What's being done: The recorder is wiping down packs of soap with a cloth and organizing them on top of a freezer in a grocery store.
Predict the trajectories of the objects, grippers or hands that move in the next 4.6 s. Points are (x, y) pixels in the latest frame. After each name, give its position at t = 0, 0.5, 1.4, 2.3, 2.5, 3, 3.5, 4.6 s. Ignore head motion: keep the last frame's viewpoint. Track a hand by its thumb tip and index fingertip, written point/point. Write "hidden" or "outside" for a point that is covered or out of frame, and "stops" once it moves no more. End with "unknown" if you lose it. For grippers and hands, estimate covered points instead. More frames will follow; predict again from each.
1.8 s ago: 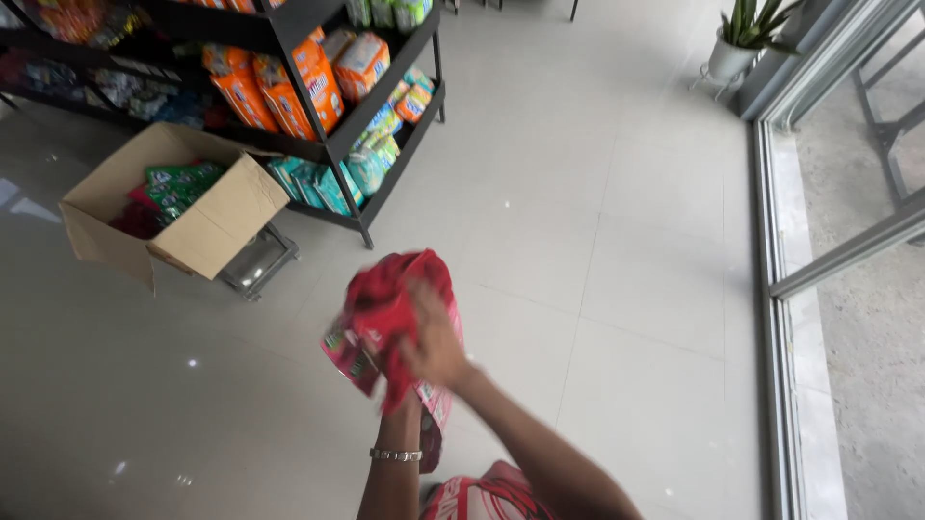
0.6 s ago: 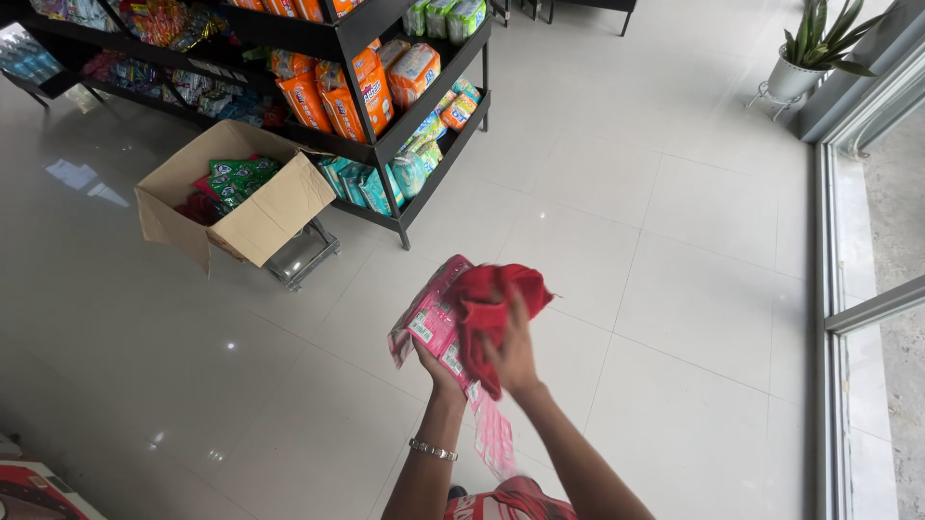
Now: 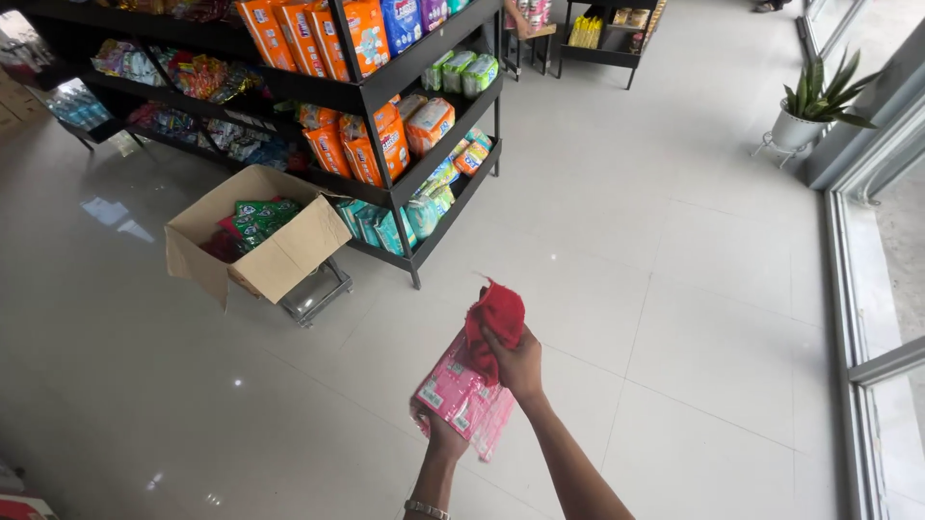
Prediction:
red cloth: (494, 324) (463, 344) (565, 349) (466, 355) (493, 333) (509, 327) (487, 370) (520, 340)
pink Palmolive sachet strips: (462, 393) (465, 303) (507, 343) (519, 355) (489, 385) (510, 425) (532, 383) (516, 406)
left hand: (443, 383)/(465, 368) (441, 345)/(468, 327) (483, 317)/(519, 318) (467, 372)/(469, 345) (488, 360)/(486, 343) (476, 362)/(498, 348) (464, 375)/(496, 359) (468, 361)/(500, 343)
right hand: (486, 332)/(494, 323) (465, 364)/(483, 313) (560, 331)/(556, 330) (471, 382)/(467, 338) (495, 354)/(496, 310) (499, 363)/(498, 329) (499, 377)/(487, 349) (520, 360)/(520, 330)

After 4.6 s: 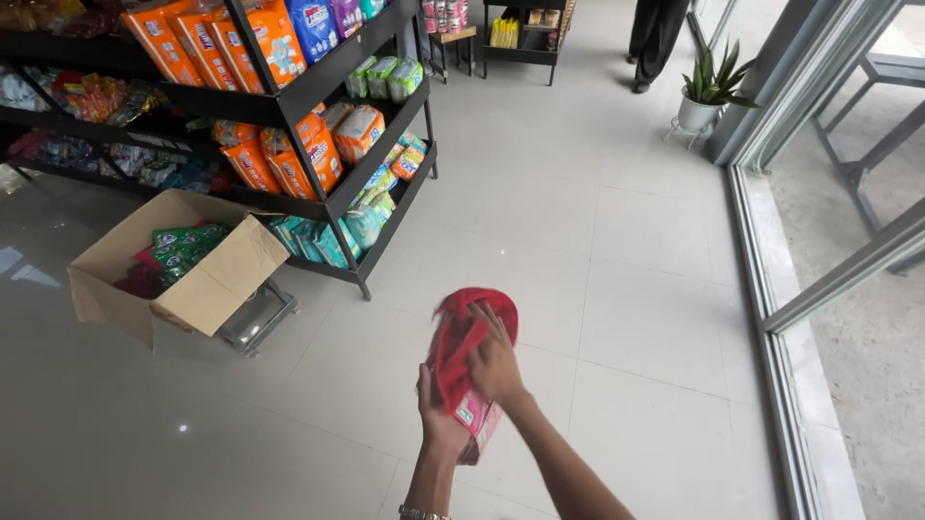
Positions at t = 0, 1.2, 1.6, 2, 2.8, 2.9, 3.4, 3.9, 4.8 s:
red cloth: (465, 335) (448, 353) (436, 350) (451, 366) outside outside outside (256, 433) (230, 510)
pink Palmolive sachet strips: (470, 402) (484, 373) (492, 371) (427, 407) (293, 501) (296, 505) (190, 507) (233, 464) (161, 448)
left hand: (417, 364)/(447, 342) (416, 366)/(455, 347) (415, 370)/(450, 348) (419, 422)/(435, 390) outside/(256, 475) outside/(247, 476) outside/(210, 470) (222, 514)/(258, 455) outside/(173, 483)
right hand: (467, 356)/(464, 326) (439, 406)/(438, 369) (438, 409)/(433, 367) (450, 369)/(453, 335) outside/(206, 511) outside outside/(208, 456) (223, 505)/(222, 421) outside

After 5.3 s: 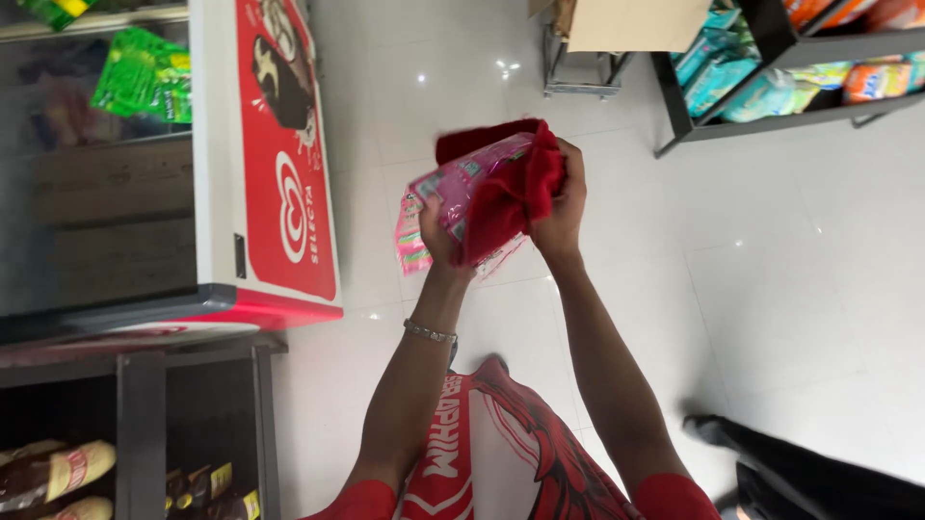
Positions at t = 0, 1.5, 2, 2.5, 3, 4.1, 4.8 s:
red cloth: (513, 188) (430, 142) (452, 154) (410, 95) (396, 43) (436, 92) (517, 144)
pink Palmolive sachet strips: (455, 195) (423, 130) (428, 88) (378, 52) (341, 55) (408, 47) (483, 125)
left hand: (437, 193)/(477, 167) (401, 158)/(431, 144) (407, 103)/(438, 98) outside/(393, 25) (323, 42)/(381, 40) (377, 28)/(417, 34) (460, 98)/(485, 110)
right hand: (515, 176)/(542, 135) (391, 184)/(429, 129) (446, 153)/(467, 134) (416, 65)/(434, 45) (406, 8)/(422, 14) (402, 78)/(441, 52) (537, 116)/(534, 112)

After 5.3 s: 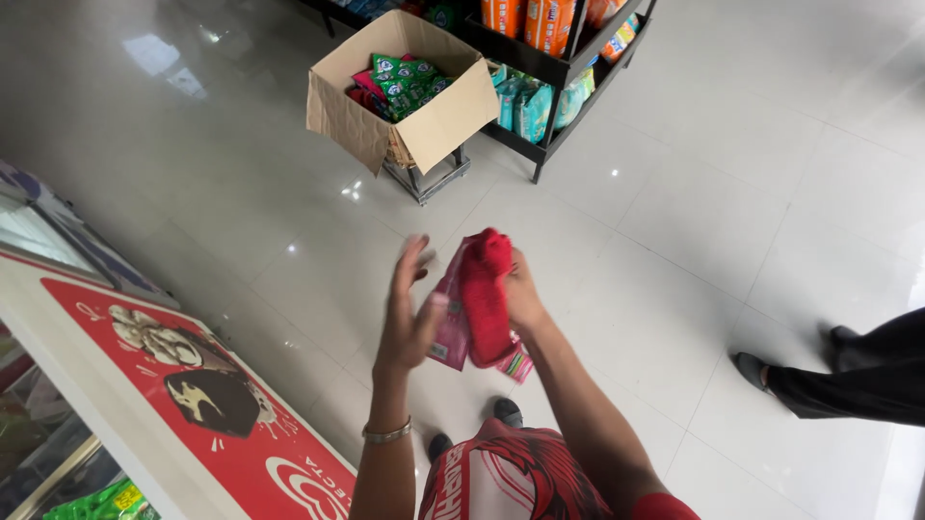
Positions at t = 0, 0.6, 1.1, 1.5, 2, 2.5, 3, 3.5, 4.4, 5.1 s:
red cloth: (487, 293) (375, 315) (317, 307) (296, 317) (372, 362) (518, 338) (519, 344) (511, 370) (506, 366) (523, 360)
pink Palmolive sachet strips: (454, 306) (382, 352) (378, 324) (353, 327) (371, 343) (451, 343) (495, 337) (523, 378) (474, 327) (484, 316)
left hand: (425, 292)/(414, 243) (349, 339)/(390, 305) (290, 306)/(333, 274) (274, 338)/(291, 292) (347, 309)/(384, 301) (402, 313)/(474, 304) (431, 335)/(470, 307) (433, 368)/(472, 324) (449, 303)/(508, 303) (422, 357)/(495, 340)
right hand: (477, 262)/(474, 255) (338, 347)/(351, 250) (285, 354)/(284, 283) (270, 375)/(264, 304) (370, 400)/(366, 325) (456, 391)/(477, 307) (445, 369)/(478, 317) (480, 369)/(511, 309) (524, 305)/(541, 323) (546, 287)/(563, 299)

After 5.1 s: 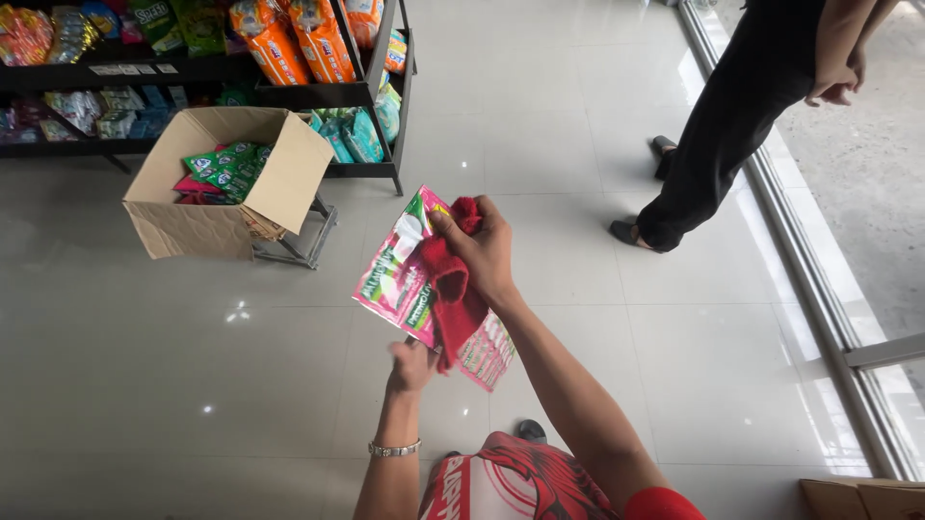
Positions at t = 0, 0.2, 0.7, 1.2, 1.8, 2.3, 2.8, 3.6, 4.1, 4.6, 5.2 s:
red cloth: (454, 282) (474, 257) (454, 298) (467, 307) (445, 251) (439, 296) (481, 259) (470, 273) (390, 297) (434, 273) (503, 216)
pink Palmolive sachet strips: (408, 272) (388, 272) (394, 258) (398, 251) (416, 217) (419, 236) (414, 247) (419, 280) (377, 246) (424, 245) (475, 212)
left hand: (379, 338)/(430, 294) (388, 310)/(403, 279) (414, 304)/(427, 280) (383, 278)/(404, 249) (399, 258)/(428, 235) (388, 261)/(433, 240) (397, 275)/(431, 250) (359, 276)/(411, 245) (368, 295)/(409, 257) (386, 274)/(438, 248) (472, 253)/(489, 228)
right hand: (436, 215)/(454, 221) (496, 208)/(499, 190) (439, 268)/(441, 226) (455, 251)/(455, 225) (426, 300)/(428, 262) (441, 317)/(440, 283) (454, 284)/(457, 250) (453, 219)/(456, 228) (382, 321)/(389, 270) (430, 294)/(427, 268) (529, 178)/(526, 173)

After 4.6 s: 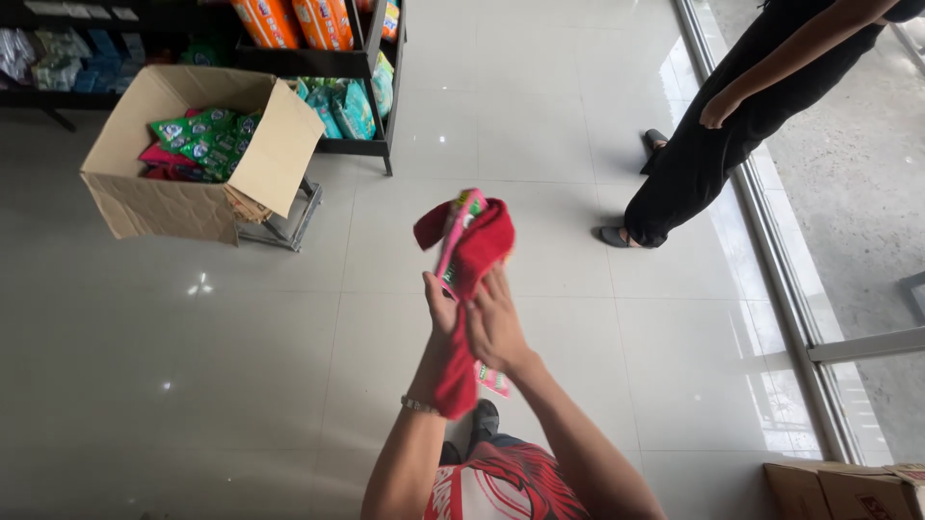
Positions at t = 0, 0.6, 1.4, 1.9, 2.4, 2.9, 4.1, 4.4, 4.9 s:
red cloth: (474, 274) (543, 215) (402, 238) (373, 264) (367, 298) (270, 283) (194, 309) (169, 282) (2, 284)
pink Palmolive sachet strips: (458, 243) (513, 209) (387, 207) (340, 243) (333, 298) (189, 305) (187, 288) (125, 288) (29, 247)
left hand: (419, 274)/(470, 245) (512, 253)/(521, 225) (360, 251)/(411, 236) (318, 274)/(372, 260) (308, 325)/(349, 291) (104, 283)/(199, 262) (134, 275)/(212, 263) (89, 271)/(155, 261) outside/(72, 231)
right hand: (470, 297)/(465, 268) (573, 177)/(570, 171) (384, 270)/(392, 235) (355, 284)/(351, 264) (360, 292)/(359, 277) (283, 289)/(278, 264) (175, 295)/(219, 257) (116, 299)/(128, 280) outside/(17, 241)

